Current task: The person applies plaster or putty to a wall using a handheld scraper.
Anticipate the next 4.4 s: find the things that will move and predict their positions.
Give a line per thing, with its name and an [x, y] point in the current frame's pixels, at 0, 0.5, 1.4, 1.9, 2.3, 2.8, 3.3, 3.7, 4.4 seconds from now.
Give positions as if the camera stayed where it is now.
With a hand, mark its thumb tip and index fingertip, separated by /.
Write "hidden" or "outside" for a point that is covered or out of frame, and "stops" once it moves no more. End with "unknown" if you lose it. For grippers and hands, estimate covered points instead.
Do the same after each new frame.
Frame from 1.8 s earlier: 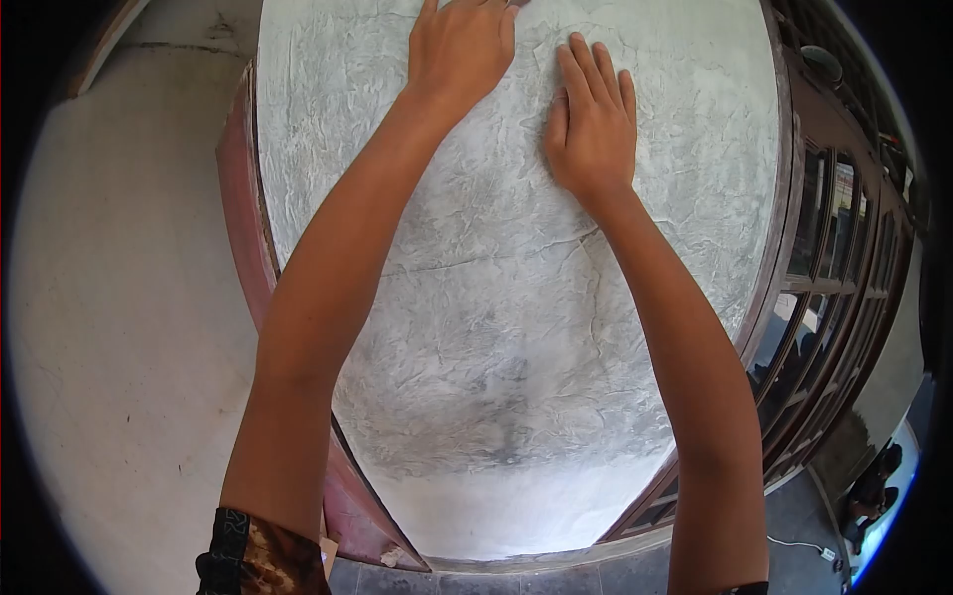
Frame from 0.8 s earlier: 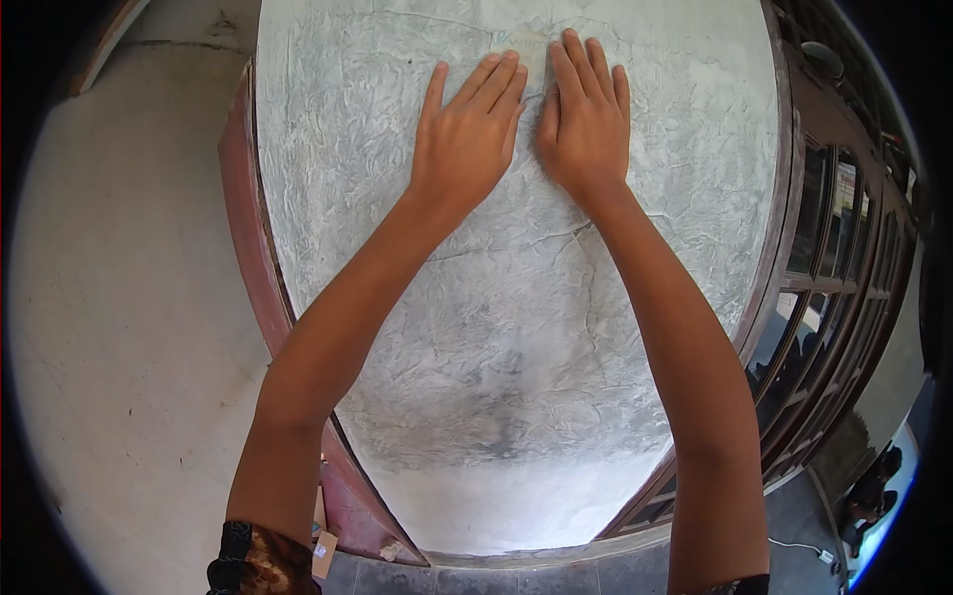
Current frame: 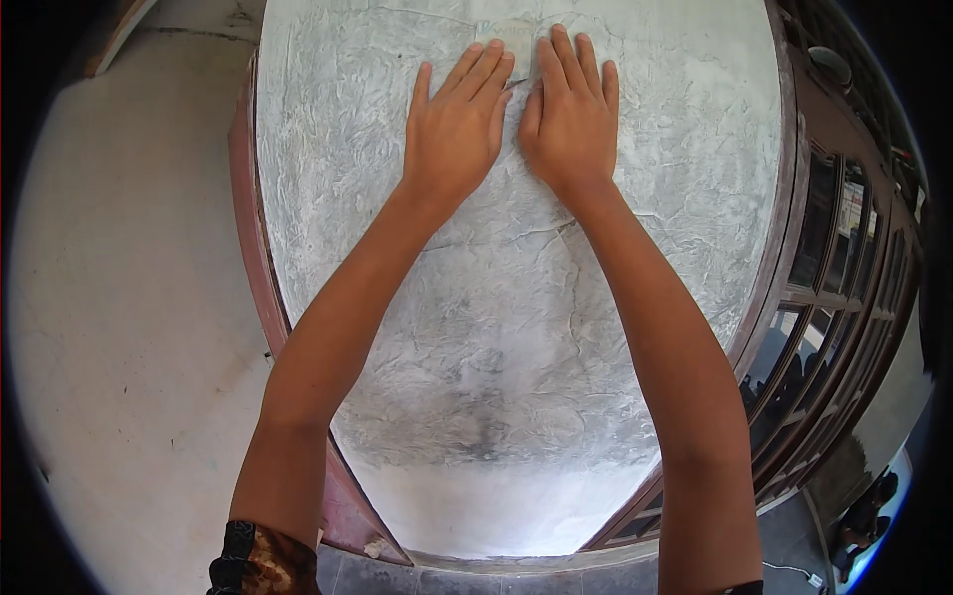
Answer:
small gray sandpaper sheet: [509, 52] [491, 2] [501, 14] [507, 53] [514, 55] [521, 30] [507, 7] [462, 38] [457, 36]
left hand: [503, 81]/[506, 47] [485, 25]/outside [504, 44]/[504, 16] [496, 77]/[504, 47] [502, 81]/[514, 53] [505, 68]/[520, 34] [437, 38]/outside [430, 29]/outside [415, 27]/outside

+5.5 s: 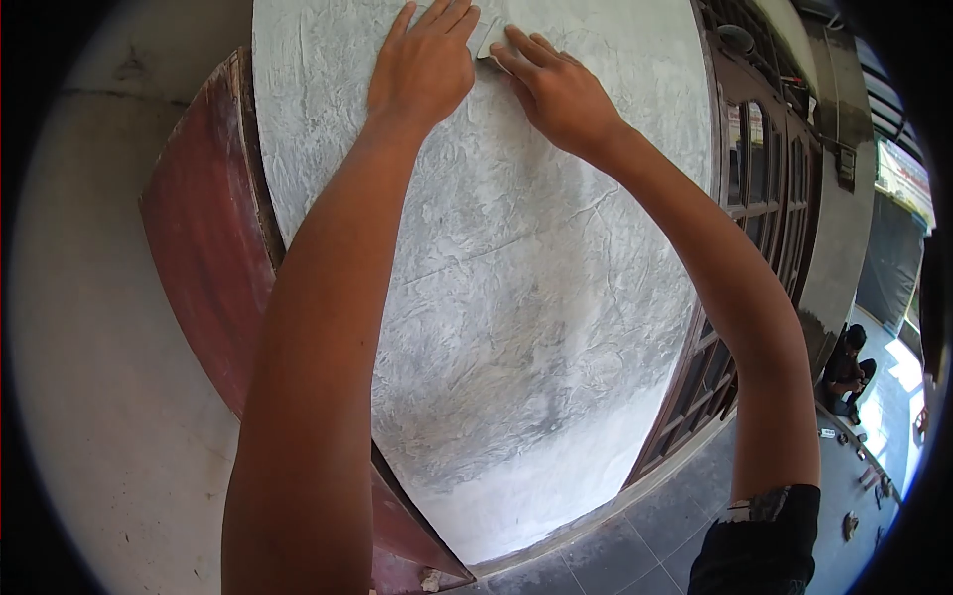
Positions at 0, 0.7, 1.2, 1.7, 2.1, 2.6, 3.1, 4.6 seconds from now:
small gray sandpaper sheet: [499, 46] [501, 51] [544, 8] [514, 23] [508, 35] [508, 30] [525, 7] [504, 5]
right hand: [508, 72]/[492, 44] [513, 71]/[500, 46] [546, 8]/[540, 8] [517, 38]/[508, 19] [514, 55]/[499, 26] [519, 62]/[505, 27] [537, 31]/[530, 11] [522, 16]/[509, 1]

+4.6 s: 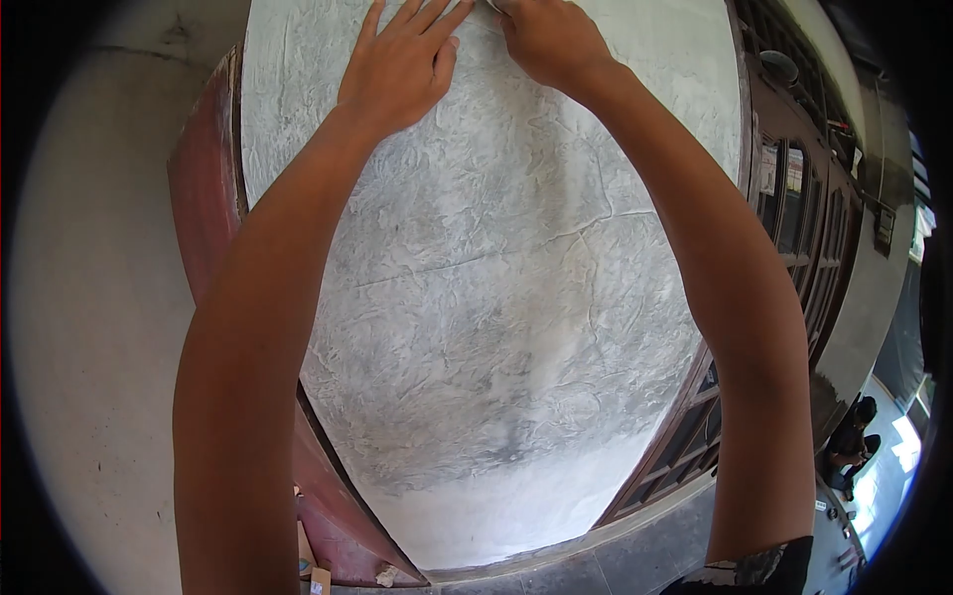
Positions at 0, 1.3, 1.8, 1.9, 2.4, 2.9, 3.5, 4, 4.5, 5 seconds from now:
small gray sandpaper sheet: [499, 4] [501, 54] [497, 58] [497, 49] [496, 12] [504, 83] [496, 4] [491, 53] [505, 29] [512, 2]
right hand: [515, 16]/[507, 1] [509, 74]/[496, 49] [511, 71]/[496, 44] [506, 15]/outside [510, 24]/[509, 18] [509, 95]/[500, 68] [505, 21]/[501, 10] [495, 74]/[480, 53] [516, 48]/[512, 25] [523, 17]/[515, 8]

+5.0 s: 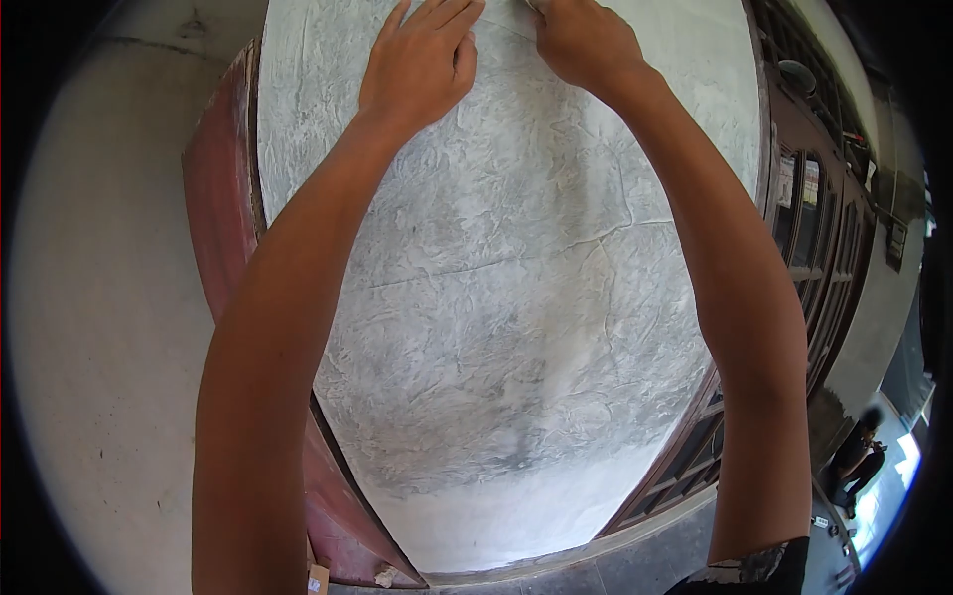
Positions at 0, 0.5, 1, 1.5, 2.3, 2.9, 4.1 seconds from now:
small gray sandpaper sheet: [535, 4] [525, 73] [524, 35] [522, 7] [525, 16] [536, 39] [531, 8]
right hand: [546, 20]/[538, 11] [534, 93]/[526, 61] [534, 58]/[522, 22] [523, 27]/outside [508, 31]/outside [525, 67]/[530, 21] [517, 21]/outside

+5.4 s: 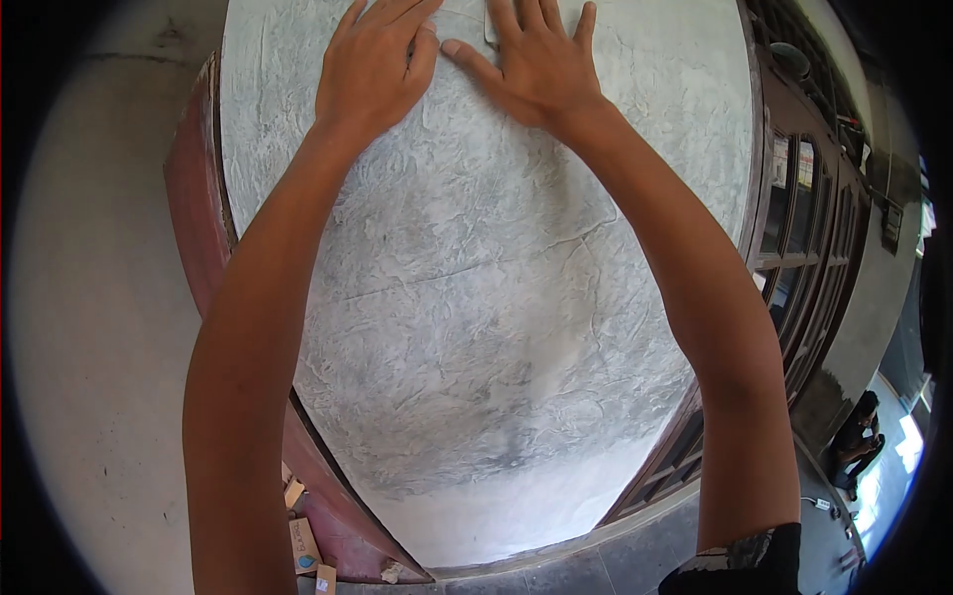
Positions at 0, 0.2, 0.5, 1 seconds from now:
small gray sandpaper sheet: [502, 18] [502, 38] [501, 72] [496, 5]

